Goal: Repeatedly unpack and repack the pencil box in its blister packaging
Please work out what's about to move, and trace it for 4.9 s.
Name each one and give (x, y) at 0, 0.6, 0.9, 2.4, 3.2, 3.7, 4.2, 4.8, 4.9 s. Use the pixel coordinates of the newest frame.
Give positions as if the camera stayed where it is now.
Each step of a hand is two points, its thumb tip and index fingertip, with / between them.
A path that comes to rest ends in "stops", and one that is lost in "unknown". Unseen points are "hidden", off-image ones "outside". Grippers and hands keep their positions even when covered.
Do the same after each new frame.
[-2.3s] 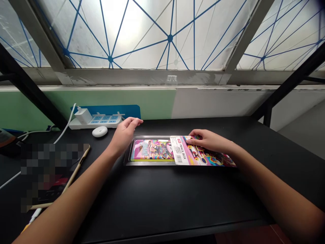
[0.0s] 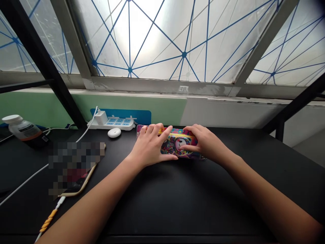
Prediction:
colorful printed backing card: (172, 145) (165, 147) (165, 147) (210, 192) (173, 171) stops
clear plastic blister tray: (170, 146) (169, 148) outside (166, 144) stops
green cartoon pencil box: hidden hidden hidden (164, 144) (164, 144) (166, 143) (174, 173) (176, 178) (177, 181)
left hand: (173, 155)/(172, 127) (173, 165)/(168, 143) (171, 162)/(165, 138) (160, 140)/(158, 133) (160, 140)/(157, 138) (157, 142)/(151, 131) (147, 175)/(155, 167) (146, 190)/(139, 157) (147, 191)/(138, 155)
right hand: (180, 147)/(183, 132) (170, 162)/(166, 147) (171, 167)/(164, 144) (180, 198)/(161, 181) (174, 146)/(174, 138) (177, 145)/(179, 137) (214, 179)/(201, 169) (206, 179)/(198, 168) (207, 159)/(202, 161)

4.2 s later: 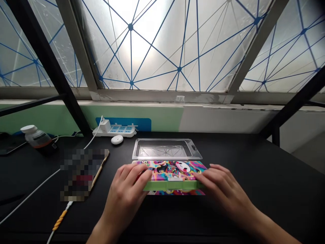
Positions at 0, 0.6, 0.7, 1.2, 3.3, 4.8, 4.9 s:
colorful printed backing card: (170, 176) (170, 176) (170, 176) (170, 176) (170, 176) (180, 175) (181, 176)
clear plastic blister tray: (166, 149) (166, 149) (166, 149) (166, 149) (166, 149) (157, 146) (157, 146)
green cartoon pencil box: (170, 176) (173, 182) (174, 185) (171, 180) (170, 177) (156, 145) (156, 146)
left hand: (146, 179)/(153, 171) (146, 193)/(139, 162) (147, 194)/(138, 160) (146, 186)/(141, 168) (133, 178)/(135, 161) (158, 143)/(154, 135) (158, 144)/(153, 136)
right hand: (206, 182)/(193, 173) (199, 183)/(193, 172) (200, 164)/(196, 166) (202, 192)/(195, 170) (197, 183)/(199, 165) (174, 184)/(171, 169) (176, 178)/(176, 169)

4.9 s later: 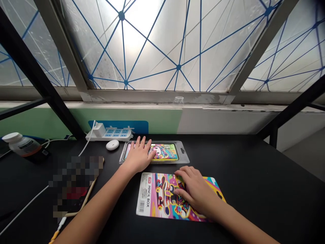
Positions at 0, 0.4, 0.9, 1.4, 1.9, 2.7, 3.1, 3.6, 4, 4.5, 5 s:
colorful printed backing card: (180, 196) (194, 190) (200, 169) (215, 168) (214, 170) (205, 171) (173, 168) (176, 167) (173, 167) (164, 173) (168, 168)
clear plastic blister tray: (154, 152) (151, 160) (148, 163) (149, 162) (150, 163) (171, 167) (171, 164) (172, 159) (172, 156) (165, 161) (168, 163)
green cartoon pencil box: (153, 152) (150, 159) (147, 162) (149, 162) (150, 162) (166, 166) (167, 163) (170, 159) (172, 156) (165, 162) (167, 162)
left hand: (156, 150)/(151, 140) (153, 159)/(153, 148) (153, 160)/(152, 149) (153, 160)/(153, 150) (154, 160)/(156, 150) (145, 141)/(149, 142) (140, 138)/(148, 142) (161, 157)/(156, 148) (155, 159)/(155, 154) (154, 176)/(158, 155) (159, 172)/(160, 153)
right hand: (174, 189)/(175, 178) (186, 168)/(191, 169) (190, 153)/(192, 155) (196, 153)/(198, 155) (194, 154)/(197, 156) (194, 168)/(189, 154) (157, 167)/(156, 153) (187, 162)/(189, 154) (189, 164)/(188, 162) (181, 172)/(178, 172) (183, 165)/(183, 149)

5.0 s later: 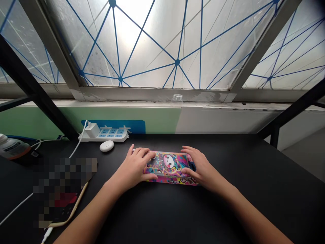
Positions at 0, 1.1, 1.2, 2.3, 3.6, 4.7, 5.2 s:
colorful printed backing card: (165, 171) (157, 163) (157, 163) (179, 161) (157, 188) (158, 184) (158, 184)
clear plastic blister tray: (165, 165) hidden hidden (144, 160) (158, 159) (155, 156) (155, 156)
green cartoon pencil box: (164, 165) hidden hidden (130, 156) (155, 158) (160, 167) (162, 200)
left hand: (156, 176)/(156, 155) (158, 178)/(153, 167) (159, 181)/(155, 160) (154, 163)/(151, 147) (150, 158)/(150, 147) (137, 172)/(142, 163) (135, 212)/(132, 179)
right hand: (180, 168)/(181, 151) (170, 179)/(170, 166) (167, 181)/(164, 162) (155, 178)/(146, 158) (147, 186)/(146, 184) (191, 174)/(183, 162) (186, 222)/(182, 194)

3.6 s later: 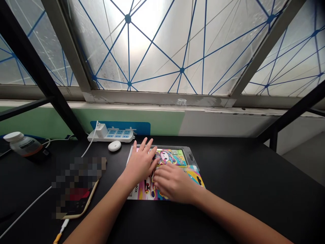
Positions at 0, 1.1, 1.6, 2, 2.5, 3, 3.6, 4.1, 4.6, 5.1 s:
colorful printed backing card: (167, 183) (171, 176) stops
green cartoon pencil box: (161, 158) (169, 165) (169, 196) (173, 194) (173, 189) (167, 188) (169, 188) (169, 189) (168, 188) (163, 147)
left hand: (157, 157)/(156, 147) (148, 169)/(152, 160) (144, 207)/(141, 176) (145, 209)/(135, 170) (145, 198)/(142, 181) (143, 195)/(136, 171) (137, 196)/(136, 173) (144, 200)/(136, 173) (137, 194)/(131, 172) (153, 156)/(140, 136)
right hand: (156, 183)/(153, 182) (196, 171)/(189, 160) (192, 217)/(188, 191) (198, 170)/(195, 170) (199, 193)/(198, 176) (172, 188)/(173, 174) (162, 190)/(168, 179) (206, 221)/(198, 174) (197, 202)/(197, 177) (186, 157)/(185, 144)

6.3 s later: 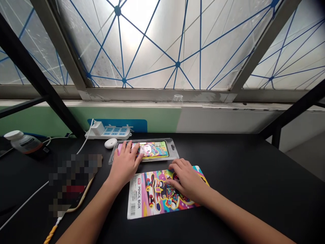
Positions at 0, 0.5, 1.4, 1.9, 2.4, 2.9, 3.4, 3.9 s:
colorful printed backing card: (169, 191) (192, 180) (212, 168) (206, 172) (203, 172) (158, 174) (165, 175) (168, 175)
clear plastic blister tray: (144, 150) (141, 159) (144, 165) (166, 171) (167, 172) hidden hidden hidden
green cartoon pencil box: (143, 150) (139, 159) (142, 164) (160, 171) (161, 172) hidden hidden hidden
left hand: (142, 154)/(139, 144) (142, 152)/(140, 157) (146, 161)/(150, 152) (169, 177)/(167, 158) (136, 147)/(138, 142) (127, 143)/(135, 141) (137, 154)/(133, 139) (138, 154)/(138, 145)
right hand: (166, 180)/(169, 172) (185, 161)/(193, 165) (190, 155)/(189, 157) (182, 158)/(181, 157) (186, 173)/(183, 155) (136, 171)/(140, 155) (194, 163)/(192, 156) (189, 166)/(190, 160)

